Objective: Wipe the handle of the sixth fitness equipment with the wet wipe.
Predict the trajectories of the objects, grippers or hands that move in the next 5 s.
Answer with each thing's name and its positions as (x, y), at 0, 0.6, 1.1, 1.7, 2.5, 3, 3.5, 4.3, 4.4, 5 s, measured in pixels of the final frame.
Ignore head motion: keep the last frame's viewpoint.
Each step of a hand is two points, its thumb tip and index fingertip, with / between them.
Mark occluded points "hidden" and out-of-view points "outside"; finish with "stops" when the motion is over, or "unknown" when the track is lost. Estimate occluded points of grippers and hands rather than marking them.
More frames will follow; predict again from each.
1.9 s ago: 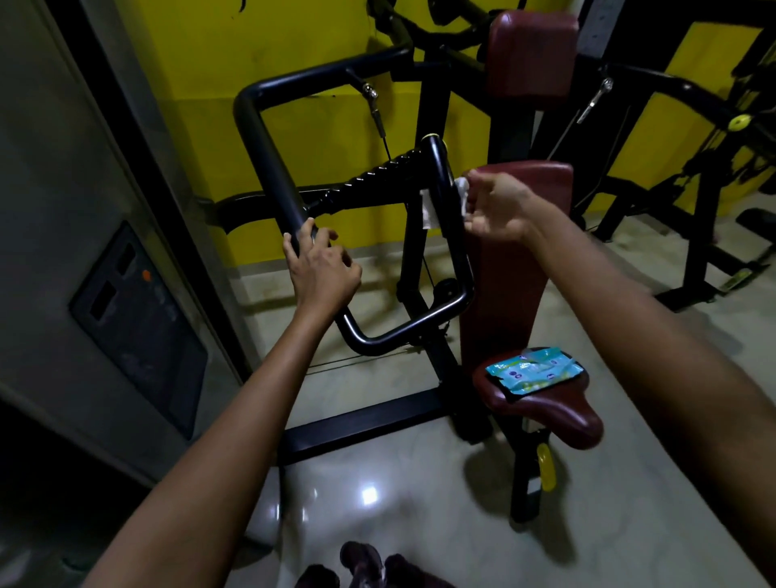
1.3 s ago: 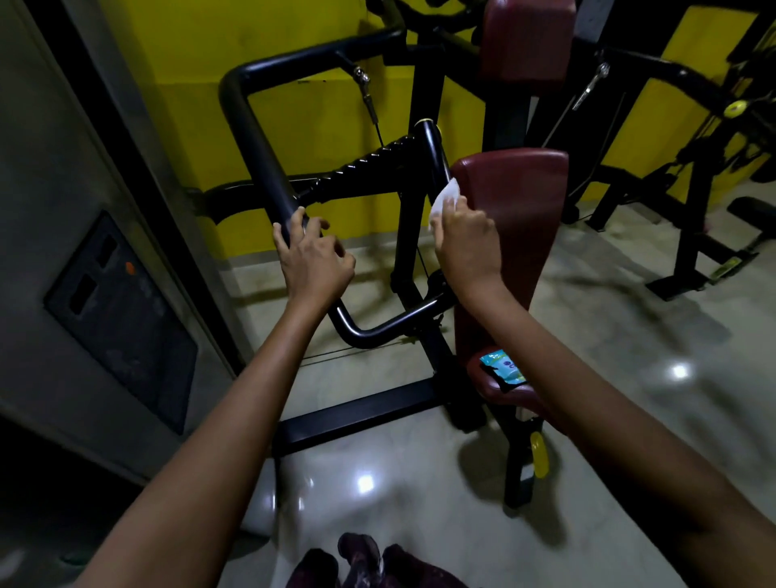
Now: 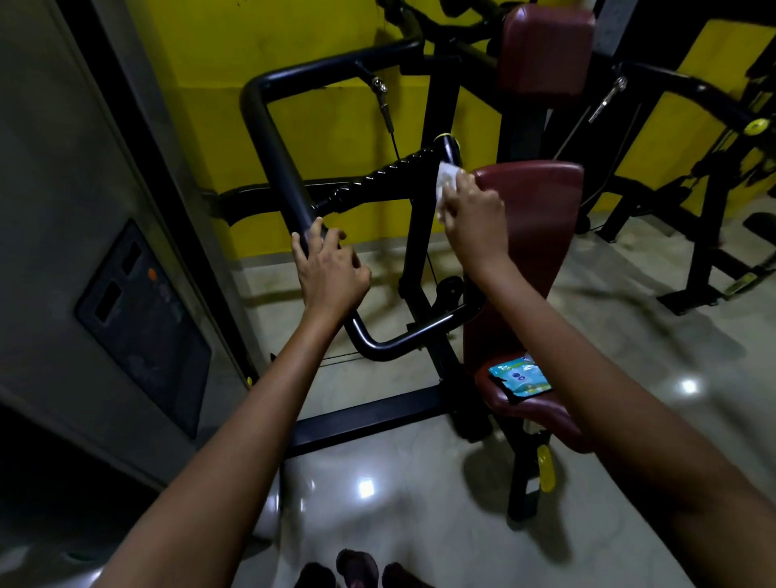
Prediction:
white wet wipe: (446, 184) (441, 155) (443, 163) (379, 145) (382, 170) (359, 171) (385, 165) (396, 160) (413, 151) (354, 178)
left hand: (360, 258)/(353, 262) (360, 259)/(350, 262) (360, 259)/(350, 259) (348, 231)/(314, 188) (349, 233)/(320, 193) (351, 225)/(325, 193) (356, 221)/(325, 175) stops
right hand: (447, 200)/(451, 190) (446, 161)/(454, 156) (443, 168)/(449, 163) (383, 144)/(392, 156) (374, 170)/(376, 171) (358, 201)/(343, 175) (374, 177)/(379, 159) (368, 173)/(397, 151) (373, 165)/(411, 143) (363, 211)/(343, 176)

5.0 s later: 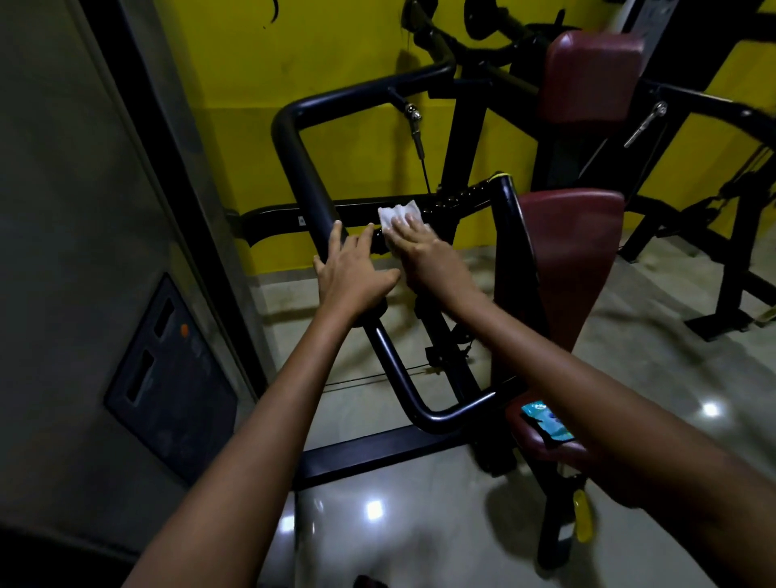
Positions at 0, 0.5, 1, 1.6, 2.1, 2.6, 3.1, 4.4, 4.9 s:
white wet wipe: (399, 218) (431, 201) (408, 274) (413, 246) (426, 241) (404, 249) (434, 223) (448, 213) (539, 161)
left hand: (394, 264)/(368, 218) (390, 265)/(369, 219) (380, 262)/(368, 220) (393, 258)/(368, 216) (404, 241)/(369, 221) (390, 227)/(383, 218) (389, 226)/(383, 217) (397, 247)/(377, 216) (424, 252)/(391, 203)
right hand: (407, 254)/(387, 216) (424, 201)/(428, 197) (410, 274)/(401, 267) (413, 258)/(421, 243) (421, 251)/(431, 237) (414, 260)/(410, 250) (427, 227)/(424, 229) (456, 211)/(447, 194) (548, 168)/(541, 157)

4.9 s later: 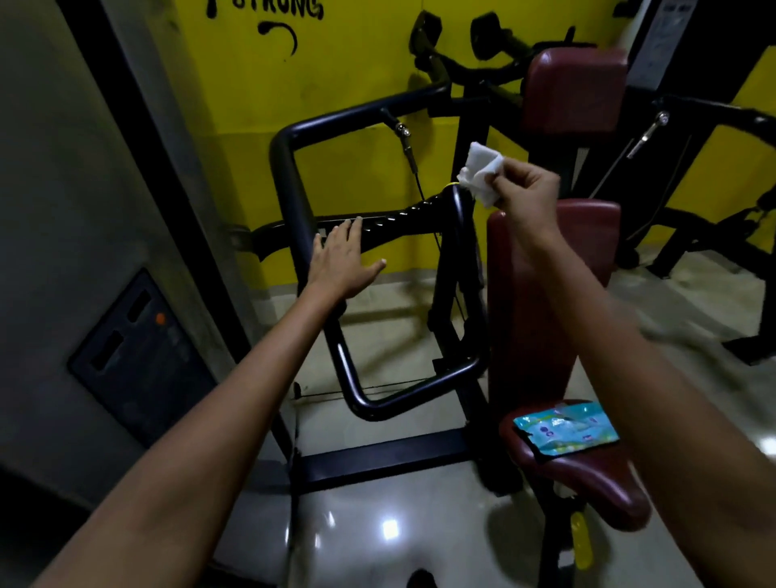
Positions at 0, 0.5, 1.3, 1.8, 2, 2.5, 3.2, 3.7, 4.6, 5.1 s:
white wet wipe: (480, 171) (488, 179) (457, 183) (463, 185) (454, 182) (471, 189) (464, 181) (444, 186) (422, 199) (422, 201)
left hand: (385, 256)/(357, 212) (398, 258)/(358, 219) (421, 246)/(378, 213) (412, 252)/(373, 218) (403, 255)/(372, 217) (403, 252)/(373, 215) (404, 250)/(372, 215) (403, 254)/(372, 218) (407, 249)/(373, 217) (407, 248)/(374, 218)
right hand: (488, 177)/(483, 168) (491, 182)/(484, 173) (465, 187)/(460, 171) (470, 213)/(461, 190) (464, 201)/(452, 183) (479, 209)/(474, 188) (472, 201)/(465, 181) (460, 191)/(448, 185) (449, 196)/(437, 191) (436, 196)/(429, 194)

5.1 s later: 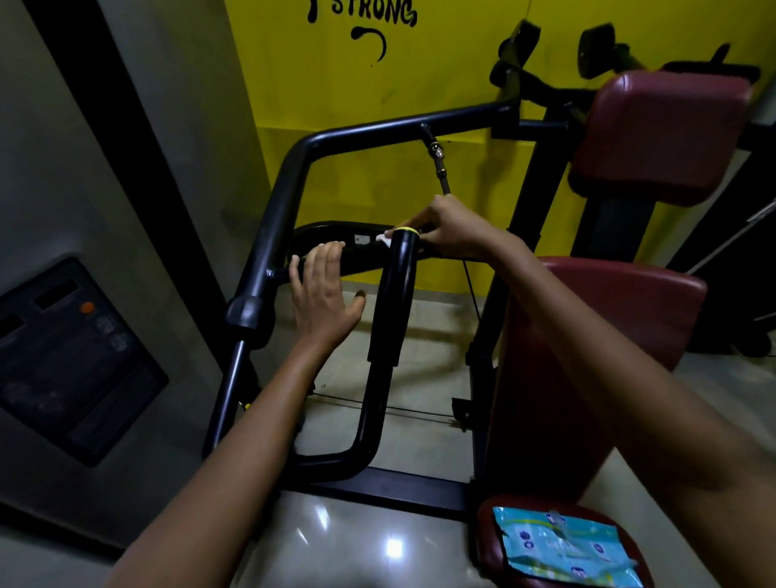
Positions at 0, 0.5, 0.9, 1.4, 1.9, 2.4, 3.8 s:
white wet wipe: (386, 238) (445, 239) (450, 253) (374, 278) (378, 274) (350, 243) (429, 228)
left hand: (361, 288)/(337, 245) (360, 289)/(337, 244) (362, 287)/(338, 244) (356, 287)/(337, 244) (338, 285)/(316, 241) (344, 271)/(328, 241) (327, 263)/(329, 248)
right hand: (400, 236)/(400, 231) (447, 240)/(448, 232) (450, 254)/(443, 245) (398, 283)/(403, 273) (382, 277)/(384, 269) (403, 269)/(369, 265) (447, 222)/(427, 216)

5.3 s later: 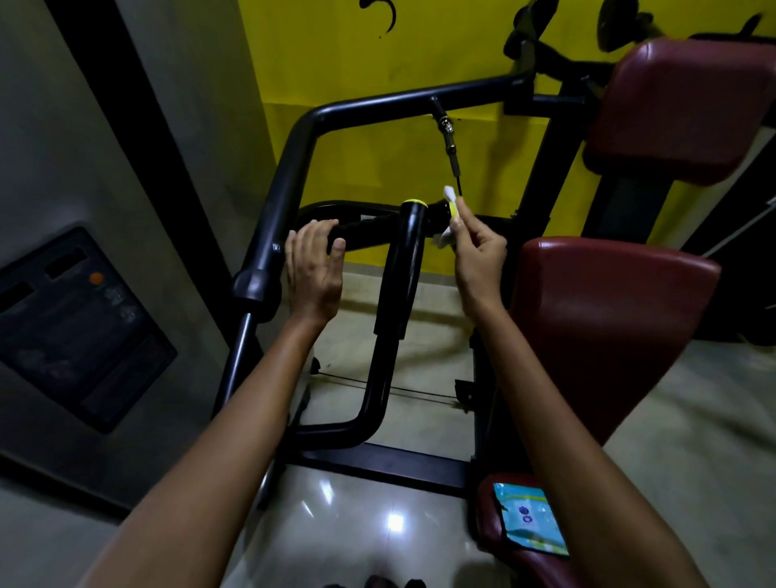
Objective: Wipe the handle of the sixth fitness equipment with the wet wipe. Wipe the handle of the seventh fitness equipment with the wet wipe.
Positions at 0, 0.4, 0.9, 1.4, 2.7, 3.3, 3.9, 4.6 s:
white wet wipe: (449, 213) (451, 192) (395, 208) (437, 224) outside hidden hidden outside
left hand: (335, 237)/(334, 224) (335, 237)/(335, 225) (334, 237)/(335, 225) (341, 232)/(337, 229) (754, 552)/outside unknown
right hand: (457, 221)/(459, 203) (458, 220)/(456, 186) (413, 192)/(395, 189) (448, 220)/(440, 212) outside unknown

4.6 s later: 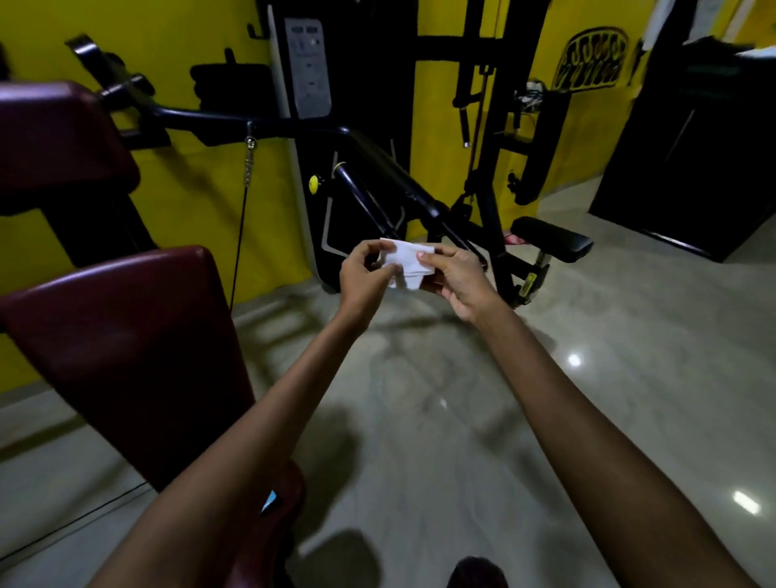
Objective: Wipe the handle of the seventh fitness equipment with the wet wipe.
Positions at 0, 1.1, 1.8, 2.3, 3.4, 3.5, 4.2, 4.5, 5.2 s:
white wet wipe: (407, 262) (354, 175) (349, 170) (358, 190) (355, 182) (348, 166) (336, 163) (331, 165) (348, 160)
left hand: (396, 267)/(391, 246) (394, 255)/(361, 219) (428, 252)/(393, 231) (429, 250)/(392, 232) (427, 248)/(384, 238) (430, 248)/(383, 242) (430, 248)/(380, 254) stops
right hand: (418, 253)/(414, 246) (359, 186)/(348, 176) (356, 176)/(346, 180) (367, 194)/(356, 196) (361, 183)/(350, 182) (354, 172)/(343, 168) (347, 168)/(329, 169) (344, 161)/(329, 168) (358, 170)/(337, 168)

